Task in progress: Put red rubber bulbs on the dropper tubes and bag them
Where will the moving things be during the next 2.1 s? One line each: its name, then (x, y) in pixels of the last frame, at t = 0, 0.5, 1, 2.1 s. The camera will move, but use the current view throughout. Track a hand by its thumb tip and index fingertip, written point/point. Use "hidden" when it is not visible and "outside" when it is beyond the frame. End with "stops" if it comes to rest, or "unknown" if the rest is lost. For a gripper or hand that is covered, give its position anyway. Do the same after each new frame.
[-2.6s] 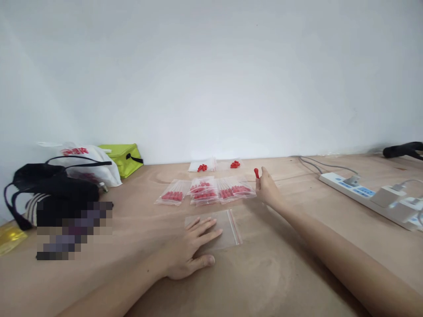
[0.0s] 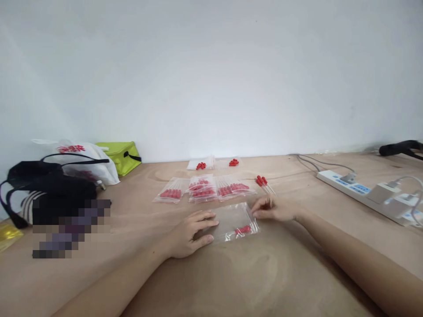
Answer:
dropper with red bulb: (268, 186) (264, 184) (264, 190) (233, 224)
right hand: (255, 214)/(253, 217) (256, 186)/(261, 193) (261, 186)/(266, 177) (253, 201)/(254, 205)

